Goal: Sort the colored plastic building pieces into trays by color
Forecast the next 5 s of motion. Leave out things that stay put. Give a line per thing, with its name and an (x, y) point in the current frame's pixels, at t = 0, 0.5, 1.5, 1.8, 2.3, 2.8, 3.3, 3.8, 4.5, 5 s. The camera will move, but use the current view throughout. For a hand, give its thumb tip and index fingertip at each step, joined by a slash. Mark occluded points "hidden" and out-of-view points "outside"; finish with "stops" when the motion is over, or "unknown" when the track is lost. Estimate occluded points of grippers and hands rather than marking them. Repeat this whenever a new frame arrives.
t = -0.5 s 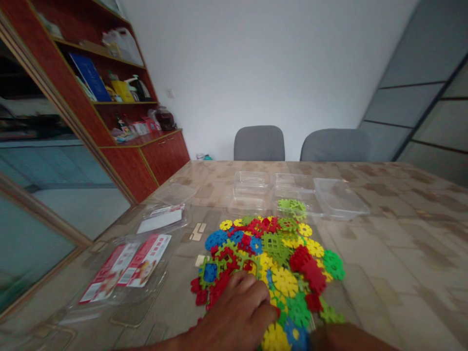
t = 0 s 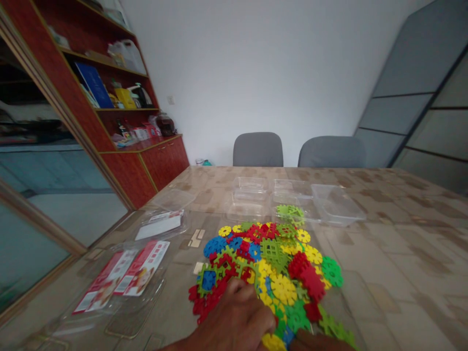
first bunch of yellow snowflake discs: (273, 342) (269, 314) (332, 201) (329, 211) stops
second bunch of yellow snowflake discs: hidden hidden hidden hidden hidden hidden (295, 339) (293, 331) (283, 318) (269, 311)
left hand: outside/(265, 334) (268, 317)/(264, 314) (251, 276)/(258, 282) (231, 243)/(237, 245) (232, 310)/(234, 297) outside/(256, 343) outside/(258, 349) outside/(258, 350) (249, 301)/(249, 304) (242, 314)/(242, 311)

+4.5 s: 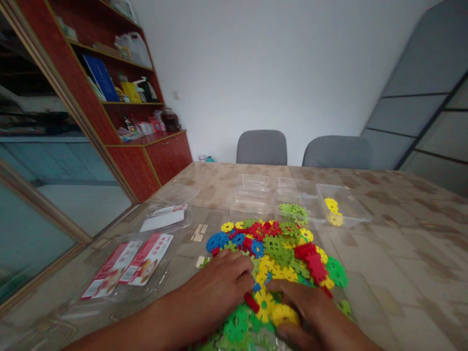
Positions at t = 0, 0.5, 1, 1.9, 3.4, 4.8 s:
second bunch of yellow snowflake discs: (284, 315) (269, 308) (278, 300) (284, 313) (283, 287) (336, 214)
left hand: (250, 296)/(250, 300) (243, 309)/(244, 306) (253, 276)/(258, 274) (252, 301)/(255, 291) (266, 301)/(270, 290) (205, 346)/(235, 317)
right hand: (290, 330)/(266, 298) (276, 311)/(272, 310) (278, 301)/(278, 310) (282, 311)/(280, 318) (285, 285)/(290, 293) (278, 332)/(266, 334)

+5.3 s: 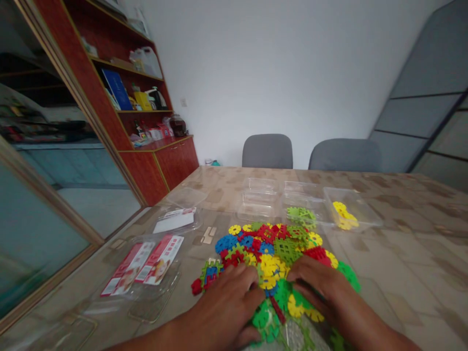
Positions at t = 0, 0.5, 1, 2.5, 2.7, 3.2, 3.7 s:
bunch of green snowflake discs: hidden hidden (297, 276) (289, 298) (286, 305) (270, 304) (306, 220)
left hand: (261, 344)/(264, 309) (256, 340)/(255, 315) (259, 325)/(258, 322) (258, 323)/(267, 325) (258, 323)/(270, 326) (256, 309)/(261, 303) (253, 287)/(261, 282)
right hand: (291, 284)/(289, 291) (317, 314)/(302, 302) (298, 281)/(300, 288) (297, 295)/(295, 301) (301, 312)/(287, 302) (275, 307)/(276, 310) (307, 222)/(304, 220)

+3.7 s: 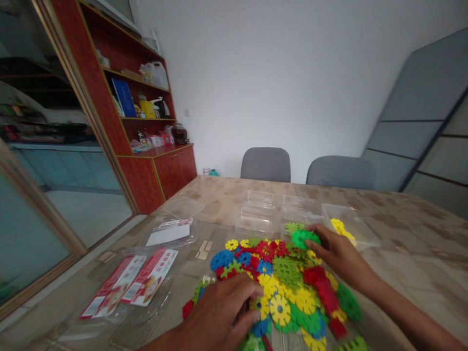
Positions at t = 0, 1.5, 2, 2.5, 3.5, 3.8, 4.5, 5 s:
bunch of green snowflake discs: (306, 239) (290, 209) stops
bunch of red building pieces: hidden (225, 323) (220, 348) outside (207, 330) (203, 321) (219, 314) (212, 294)
left hand: (250, 314)/(259, 308) (215, 326)/(222, 320) (209, 340)/(220, 343) outside unknown
right hand: (306, 241)/(304, 239) (288, 350)/outside (288, 349)/outside unknown

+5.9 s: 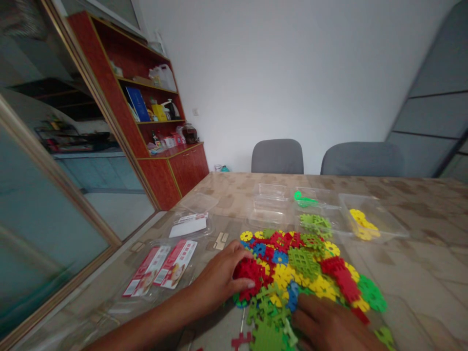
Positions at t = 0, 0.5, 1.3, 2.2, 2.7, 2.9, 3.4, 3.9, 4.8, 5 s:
bunch of red building pieces: (248, 274) (243, 278) (251, 220) (261, 215) stops
red square building plate: (347, 285) (347, 285) (347, 285) (347, 285) (347, 285) (347, 285) (344, 280) (331, 275) (343, 301) (342, 316)
left hand: (253, 283)/(256, 266) (246, 290)/(249, 273) (256, 224)/(255, 220) (269, 215)/(269, 211) (267, 214)/(269, 210) (268, 209)/(270, 210) (253, 251)/(261, 254) (238, 269)/(246, 266) (256, 297)/(265, 291) (257, 344)/(284, 304)
right hand: (310, 330)/(302, 336) (307, 330)/(300, 334) (304, 310)/(304, 319) (304, 301)/(307, 316) unknown

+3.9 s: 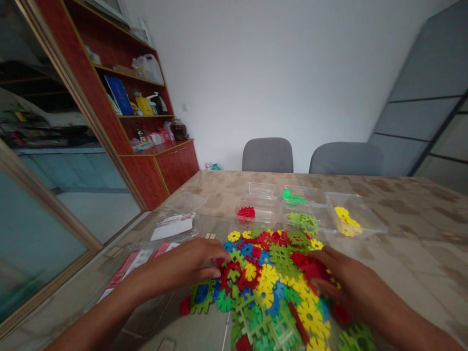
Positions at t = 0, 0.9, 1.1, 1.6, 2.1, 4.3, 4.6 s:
red square building plate: (316, 273) (327, 299) (325, 315) (322, 326) hidden (321, 314) (321, 314)
bunch of lime lattice pieces: (265, 324) (265, 324) (265, 324) (265, 324) (283, 338) (302, 221) (302, 221)
lime triangular lattice piece: (357, 338) (357, 338) (357, 338) hidden hidden (378, 335) (349, 269)
left hand: (223, 273)/(232, 269) (240, 302)/(250, 294) outside/(269, 307) outside/(269, 310) outside (282, 223)/(287, 222) (250, 248)/(258, 251)
right hand: (314, 276)/(304, 261) (320, 287)/(308, 287) (320, 305)/(307, 307) (306, 296)/(304, 313) (297, 343)/(295, 331) (383, 350)/(361, 318) (345, 259)/(329, 250)

